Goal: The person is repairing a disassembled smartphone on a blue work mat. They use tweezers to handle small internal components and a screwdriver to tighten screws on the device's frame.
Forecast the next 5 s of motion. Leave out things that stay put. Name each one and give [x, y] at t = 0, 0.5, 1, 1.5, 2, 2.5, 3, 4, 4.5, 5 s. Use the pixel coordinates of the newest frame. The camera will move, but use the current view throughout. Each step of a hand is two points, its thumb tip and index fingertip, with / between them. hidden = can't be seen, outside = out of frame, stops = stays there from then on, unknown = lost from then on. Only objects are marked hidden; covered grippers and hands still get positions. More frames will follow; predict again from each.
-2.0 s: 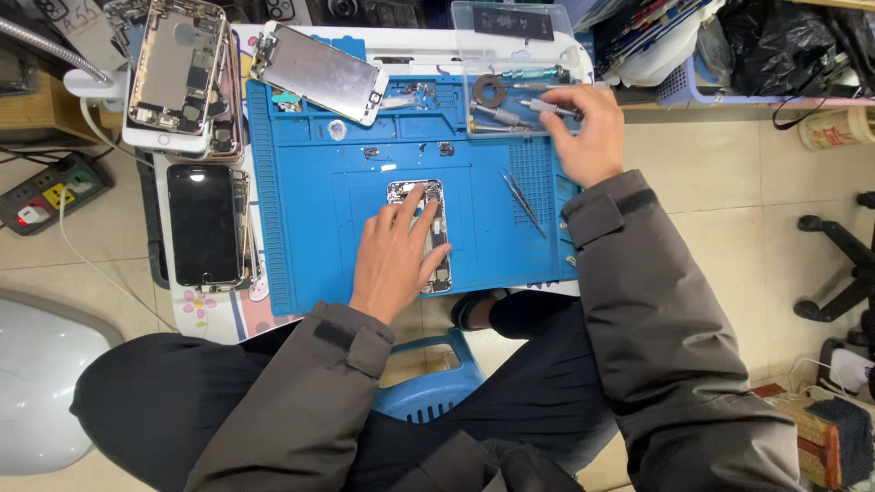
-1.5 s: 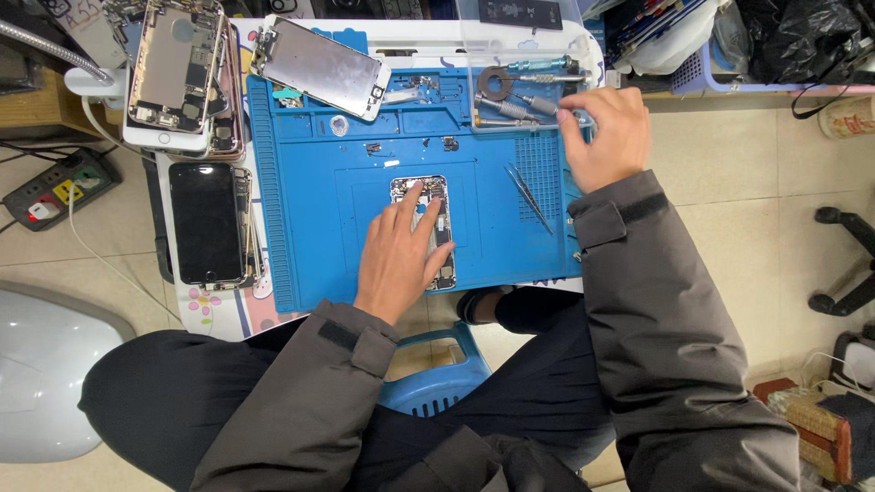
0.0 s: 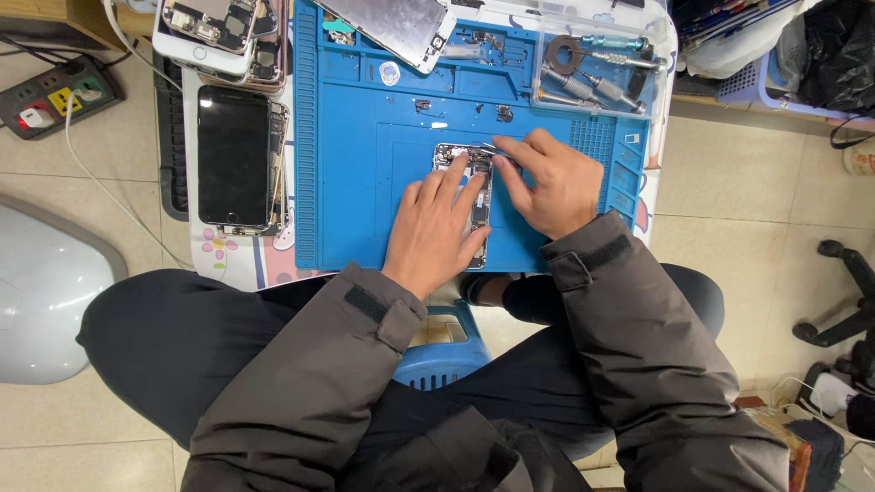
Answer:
curved metal tweezers: [509, 159] [510, 159] [504, 160] [500, 161] [574, 169] [567, 159] [541, 192] [525, 197] [519, 201] [528, 203]
left hand: [489, 227]/[479, 177] [487, 226]/[479, 179] [487, 226]/[479, 178] [486, 227]/[479, 178] [485, 227]/[479, 177] [486, 225]/[478, 183] [485, 203]/[484, 185] [471, 190]/[474, 188] stops
right hand: [500, 153]/[495, 144] [501, 155]/[494, 146] [500, 156]/[493, 145] [497, 157]/[495, 146] [561, 155]/[562, 146] [558, 145]/[553, 139] [521, 177]/[513, 174] [509, 188]/[499, 182] [506, 193]/[498, 187] [513, 192]/[504, 189]

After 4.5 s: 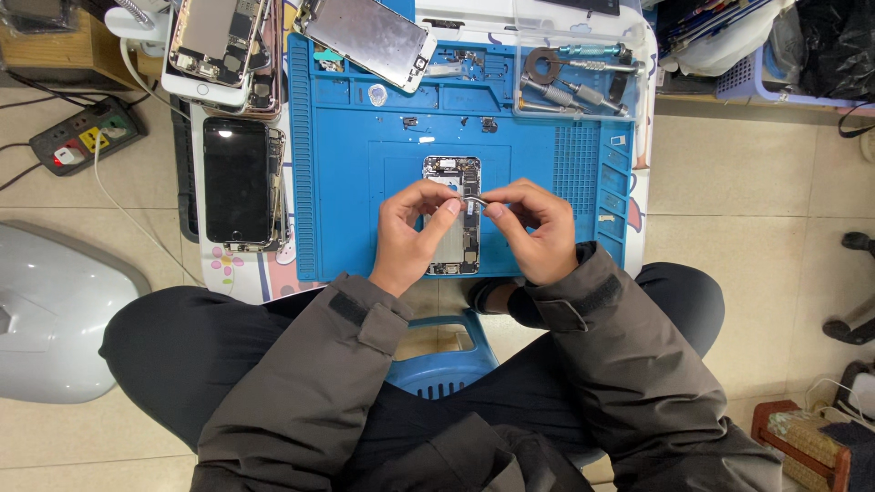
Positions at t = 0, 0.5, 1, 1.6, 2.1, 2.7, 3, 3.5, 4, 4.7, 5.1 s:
curved metal tweezers: [500, 208] [507, 209] [514, 194] [509, 180] [506, 185] [487, 198] [488, 210] [482, 215] stops
open silver phone frame with Apple logo: [451, 217] [451, 217] [451, 217] [443, 219] [451, 247] [474, 225] [472, 229] stops
left hand: [457, 201]/[459, 201] [458, 201]/[461, 199] [459, 205]/[461, 189] [458, 220]/[444, 157] [458, 218]/[444, 171] [442, 202]/[438, 181] [439, 207]/[432, 189] [438, 208]/[429, 189] [429, 210]/[423, 190] [431, 221]/[423, 201] [432, 220]/[425, 202]
right hand: [490, 201]/[482, 196] [494, 200]/[485, 197] [516, 192]/[504, 186] [510, 182]/[503, 178] [507, 184]/[501, 181] [485, 193]/[481, 196] [471, 198]/[469, 199] [461, 202]/[461, 205] stops

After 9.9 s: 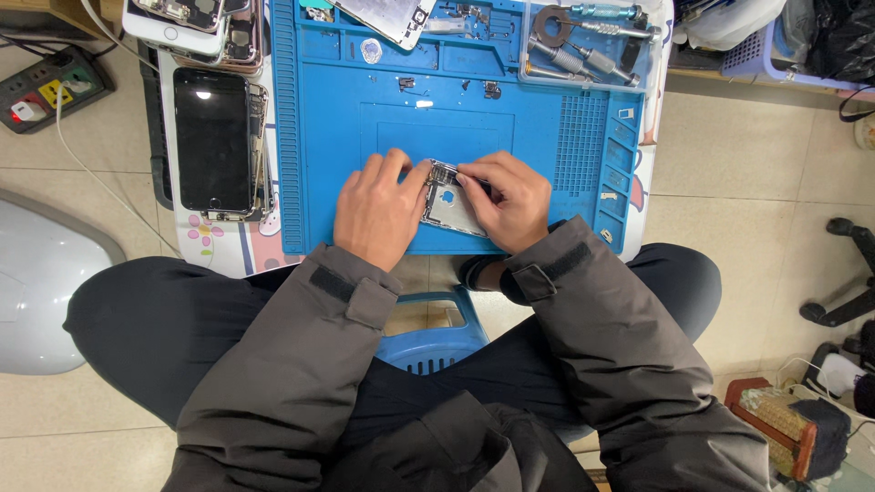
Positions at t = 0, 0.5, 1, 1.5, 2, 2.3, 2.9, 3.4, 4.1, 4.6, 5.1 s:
left hand: [425, 185]/[424, 170] [422, 166]/[421, 164] [425, 158]/[424, 166] stops

